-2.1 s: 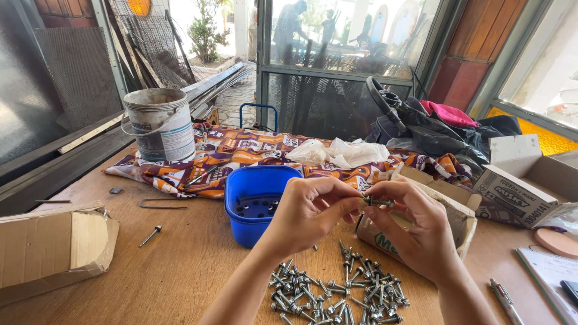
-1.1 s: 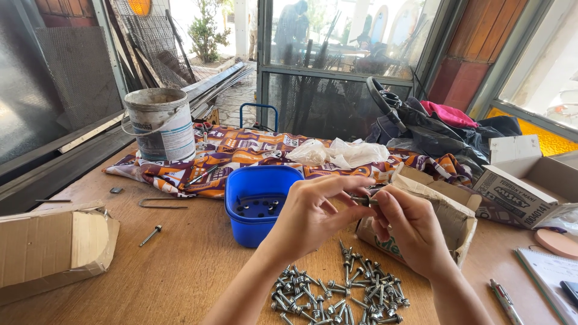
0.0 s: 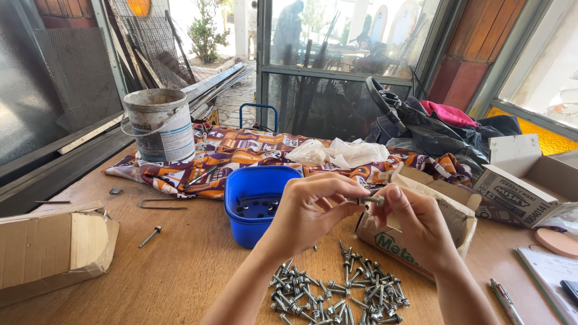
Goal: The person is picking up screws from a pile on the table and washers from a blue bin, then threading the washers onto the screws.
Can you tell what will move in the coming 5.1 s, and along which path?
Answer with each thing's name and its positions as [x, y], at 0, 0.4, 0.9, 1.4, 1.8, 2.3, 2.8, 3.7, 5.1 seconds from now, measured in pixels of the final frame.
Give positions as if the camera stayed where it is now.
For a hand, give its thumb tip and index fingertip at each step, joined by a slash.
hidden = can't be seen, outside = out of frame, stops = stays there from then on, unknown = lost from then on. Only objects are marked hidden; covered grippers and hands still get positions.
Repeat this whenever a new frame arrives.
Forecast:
left hand: [362, 207]/[365, 198] [362, 207]/[370, 195] [360, 201]/[360, 185] [360, 204]/[370, 199] [362, 207]/[364, 192] [361, 206]/[360, 191] [357, 198]/[365, 186] [357, 201]/[366, 192] [361, 202]/[356, 196]
right hand: [392, 192]/[372, 217] [379, 192]/[386, 229] [373, 201]/[372, 192] [383, 190]/[378, 228] [381, 189]/[376, 217] [378, 199]/[372, 185] [377, 186]/[370, 219] [381, 184]/[370, 229] [369, 197]/[367, 187]

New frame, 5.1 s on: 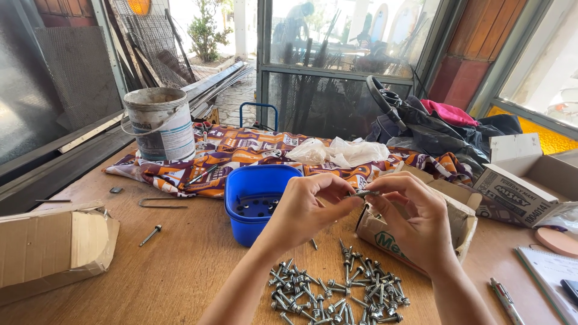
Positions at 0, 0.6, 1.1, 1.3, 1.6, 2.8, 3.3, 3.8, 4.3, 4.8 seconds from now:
silver hex-head screw: [367, 192] [358, 195] [367, 196] [366, 199] [401, 177] hidden hidden hidden hidden hidden
silver hex-head screw with washer: [313, 243] [313, 243] [313, 243] [313, 243] [313, 243] [313, 243] [328, 224] [342, 206] [354, 190] [364, 190]
left hand: [361, 201]/[356, 195] [354, 206]/[355, 192] [357, 202]/[355, 203] [354, 205]/[355, 202] [304, 186]/[299, 180] [196, 258]/[250, 193] unknown
right hand: [370, 196]/[368, 186] [368, 199]/[362, 188] [371, 206]/[370, 194] [372, 208]/[374, 195] [406, 181]/[408, 170] [313, 233]/[313, 222] [304, 243]/[301, 240] [320, 242]/[309, 238] [364, 190]/[366, 184] [374, 194]/[368, 182]

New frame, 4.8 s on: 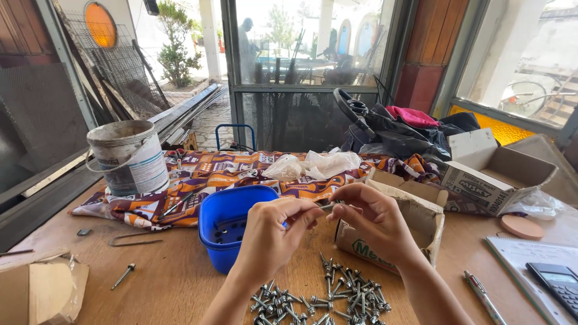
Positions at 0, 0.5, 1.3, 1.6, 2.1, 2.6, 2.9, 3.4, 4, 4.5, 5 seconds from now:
silver hex-head screw with washer: [326, 208] [331, 208] [328, 214] [309, 215] [308, 220] [301, 227] [306, 227] [305, 229] [305, 230] [298, 222] [311, 200]
silver hex-head screw with washer: [324, 262] [324, 262] [324, 262] [324, 262] [323, 246] [323, 226] [319, 227] [319, 225] [319, 226] [310, 256] [300, 295]
left hand: [322, 214]/[324, 212] [323, 210]/[321, 218] [324, 214]/[328, 216] [308, 211]/[313, 208] [310, 210]/[315, 206] [306, 209]/[312, 200] [310, 206]/[316, 199] [311, 209]/[317, 200] [311, 210]/[317, 205] [304, 208]/[310, 206] [302, 195]/[310, 191]
right hand: [337, 209]/[332, 198] [335, 218]/[337, 194] [343, 203]/[334, 222] [313, 228]/[317, 236] [325, 254]/[330, 253] [327, 218]/[324, 214] [323, 219]/[322, 215] [323, 218]/[322, 213] [322, 218]/[321, 213] [311, 266]/[306, 261] [328, 218]/[332, 181]

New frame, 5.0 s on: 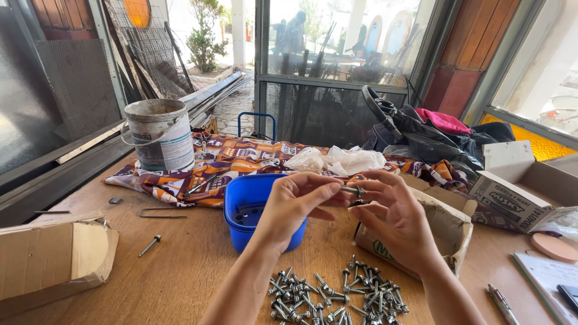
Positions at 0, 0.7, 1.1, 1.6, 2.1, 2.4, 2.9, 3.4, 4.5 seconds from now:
silver hex-head screw with washer: [352, 190] [370, 199] [367, 207] [367, 200] [369, 205] [366, 201] [370, 210] [368, 200] [364, 209]
left hand: [336, 186]/[342, 183] [354, 200]/[351, 215] [359, 208]/[355, 222] [354, 197]/[350, 215] [360, 207]/[357, 223] [353, 198]/[351, 216] [361, 207]/[359, 227] [353, 199]/[351, 216] [358, 208]/[357, 227]
right hand: [357, 213]/[364, 176] [370, 212]/[369, 197] [377, 197]/[381, 233] [368, 212]/[372, 197] [381, 202]/[365, 213] [364, 212]/[368, 196] [380, 199]/[373, 234] [368, 212]/[369, 197] [374, 206]/[371, 222]

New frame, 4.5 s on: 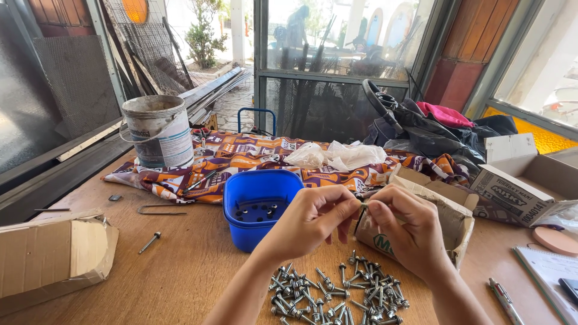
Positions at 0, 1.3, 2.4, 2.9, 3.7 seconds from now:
left hand: [358, 205]/[357, 223] [355, 193]/[352, 213] [357, 200]/[355, 218] [351, 194]/[350, 214] [353, 197]/[353, 216]
right hand: [374, 202]/[371, 218] [366, 212]/[371, 191] [367, 206]/[366, 196] [364, 209]/[367, 193] [359, 211]/[361, 198]

